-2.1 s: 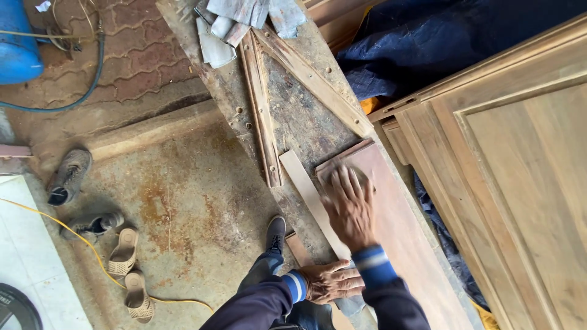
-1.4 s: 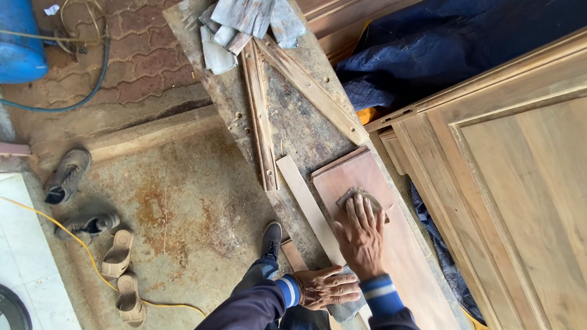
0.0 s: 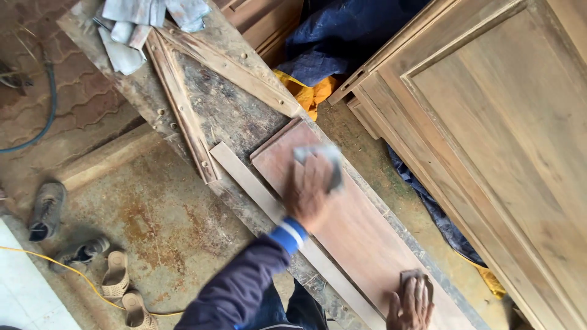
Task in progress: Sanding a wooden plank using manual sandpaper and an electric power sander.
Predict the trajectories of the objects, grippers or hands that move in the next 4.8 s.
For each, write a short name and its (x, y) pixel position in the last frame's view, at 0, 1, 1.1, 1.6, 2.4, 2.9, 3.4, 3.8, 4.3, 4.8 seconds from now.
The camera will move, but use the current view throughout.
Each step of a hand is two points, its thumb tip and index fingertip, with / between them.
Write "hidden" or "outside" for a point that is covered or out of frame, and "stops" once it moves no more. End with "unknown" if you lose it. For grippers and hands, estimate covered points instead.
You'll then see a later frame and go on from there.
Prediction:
dark brown folded sandpaper: (416, 286) (441, 310) (443, 310) (445, 310) (452, 315) (336, 238) (332, 218) (331, 221) (327, 215) (324, 211)
light blue-gray folded sandpaper: (317, 167) (308, 146) (288, 133) (327, 196) (263, 143) (307, 139) (310, 137) stops
left hand: (337, 191)/(327, 162) (339, 163)/(324, 149) (313, 153)/(296, 126) (341, 219)/(349, 197) (290, 160)/(283, 138) (316, 164)/(317, 132) (317, 163)/(318, 131) stops
right hand: (392, 293)/(413, 278) (415, 312)/(437, 301) (417, 313)/(439, 302) (418, 314)/(440, 302) (422, 315)/(447, 304) (312, 262)/(329, 232) (305, 245)/(320, 217) (306, 247)/(321, 218) (302, 242)/(315, 214) (297, 237)/(312, 210)

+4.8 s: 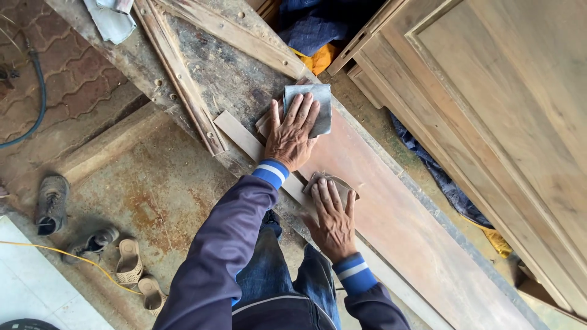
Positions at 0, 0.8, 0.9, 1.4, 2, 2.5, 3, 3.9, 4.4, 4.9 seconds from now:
dark brown folded sandpaper: (330, 188) (359, 227) (375, 246) (345, 212) (357, 226) (346, 216) (335, 179) (423, 217) (383, 201) (483, 307)
light blue-gray folded sandpaper: (307, 109) (309, 110) (309, 110) (308, 113) (308, 112) (308, 113) (308, 112) (305, 110) (304, 113) (379, 213)
left hand: (317, 134)/(316, 101) (321, 136)/(320, 104) (321, 137)/(320, 104) (319, 138)/(319, 106) (318, 137)/(318, 105) (319, 138)/(318, 106) (317, 139)/(318, 106) (316, 138)/(317, 106) (319, 142)/(320, 113) (378, 230)/(397, 219)
right hand: (305, 218)/(317, 188) (326, 243)/(345, 219) (339, 259)/(359, 236) (313, 230)/(333, 205) (324, 241)/(345, 217) (318, 233)/(337, 210) (306, 199)/(328, 176) (391, 220)/(410, 205) (357, 215)/(378, 195) (455, 302)/(480, 295)

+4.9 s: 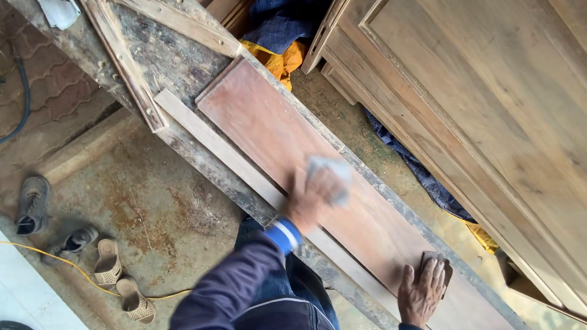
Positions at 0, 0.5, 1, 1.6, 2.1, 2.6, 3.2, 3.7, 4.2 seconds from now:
dark brown folded sandpaper: (436, 270) (442, 270) (446, 267) (447, 261) (287, 157) (216, 125) (197, 116) (201, 108) (209, 109)
light blue-gray folded sandpaper: (327, 180) (393, 241) (323, 196) (266, 158) (298, 231) (302, 239) (298, 237) hidden hidden
left hand: (329, 198)/(343, 183) (389, 248)/(396, 222) (337, 209)/(328, 183) (287, 177)/(275, 152) (291, 239)/(310, 223) (294, 239)/(311, 227) (290, 237)/(301, 231) (291, 240)/(308, 229) (289, 242)/(304, 230)
right hand: (408, 266)/(434, 259) (410, 272)/(438, 259) (412, 268)/(442, 257) (410, 257)/(441, 251) (274, 181)/(280, 157) (205, 159)/(203, 128) (186, 147)/(185, 117) (191, 139)/(191, 110) (196, 137)/(199, 109)

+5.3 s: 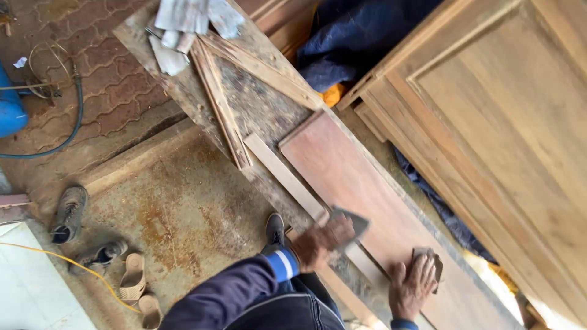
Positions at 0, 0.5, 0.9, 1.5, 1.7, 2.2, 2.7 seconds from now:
dark brown folded sandpaper: (427, 266) (399, 291) (314, 210) (315, 202) (377, 274) (352, 238) (396, 321)
light blue-gray folded sandpaper: (346, 228) (315, 160) (311, 159) (312, 156) (311, 154) (307, 147) (340, 237)
left hand: (337, 251)/(355, 228) (312, 179)/(324, 153) (300, 181)/(325, 165) (300, 179)/(324, 162) (299, 178)/(324, 162) (296, 174)/(320, 158) (322, 253)/(349, 235)
right hand: (398, 264)/(422, 255) (367, 285)/(397, 280) (289, 212)/(323, 207) (287, 201)/(316, 194) (350, 255)/(375, 257) (324, 230)/(349, 224) (377, 296)/(400, 308)

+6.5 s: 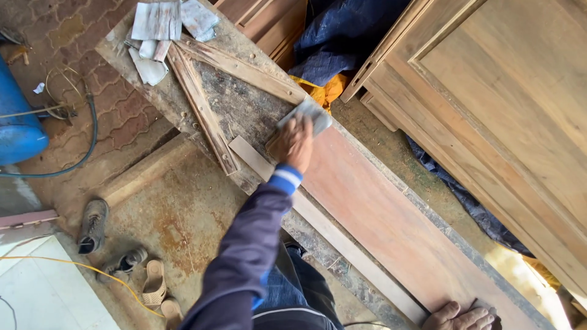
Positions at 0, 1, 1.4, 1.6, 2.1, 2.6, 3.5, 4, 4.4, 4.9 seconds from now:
dark brown folded sandpaper: (482, 317) (438, 267) (365, 187) (353, 169) (349, 159) (392, 219) (314, 200) (347, 238) (410, 283) (408, 286)
light blue-gray folded sandpaper: (305, 120) (299, 171) (297, 173) (294, 174) (289, 168) (294, 161) (290, 130) (277, 173) (295, 190) (313, 202)
left hand: (305, 131)/(303, 115) (288, 183)/(307, 164) (277, 177)/(303, 173) (276, 177)/(302, 172) (271, 176)/(299, 167) (278, 162)/(304, 158) (272, 144)/(299, 130) (264, 172)/(287, 173) (283, 191)/(305, 188) (299, 207)/(322, 198)
right hand: (457, 302)/(483, 313) (410, 262)/(422, 248) (343, 193)/(358, 178) (330, 171)/(347, 156) (324, 156)/(343, 147) (373, 213)/(390, 207) (287, 201)/(308, 189) (322, 232)/(345, 225) (391, 267)/(413, 271) (385, 270)/(409, 273)

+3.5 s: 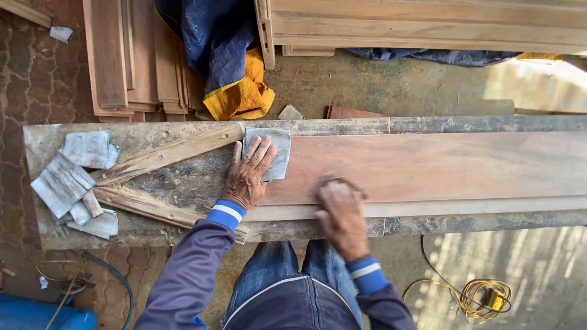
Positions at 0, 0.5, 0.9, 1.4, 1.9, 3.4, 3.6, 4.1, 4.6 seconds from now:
dark brown folded sandpaper: (338, 192) (388, 196) (465, 186) (465, 188) (465, 178) (308, 138) (317, 141) (458, 144) (462, 156)
light blue-gray folded sandpaper: (266, 153) (289, 198) (317, 200) (338, 193) (371, 151) (307, 195) (307, 195) (311, 195) (262, 157)
left hand: (262, 177)/(274, 147) (278, 206)/(298, 192) (308, 209)/(324, 192) (331, 207)/(342, 184) (371, 163)/(375, 142) (303, 214)/(315, 187) (304, 211)/(316, 188) (304, 213)/(318, 186) (287, 160)/(262, 148)
right hand: (318, 212)/(324, 187) (365, 208)/(378, 187) (441, 187)/(459, 174) (436, 192)/(456, 177) (437, 185)/(456, 167) (297, 161)/(293, 136) (301, 165)/(302, 138) (441, 149)/(451, 133) (436, 166)/(447, 148)

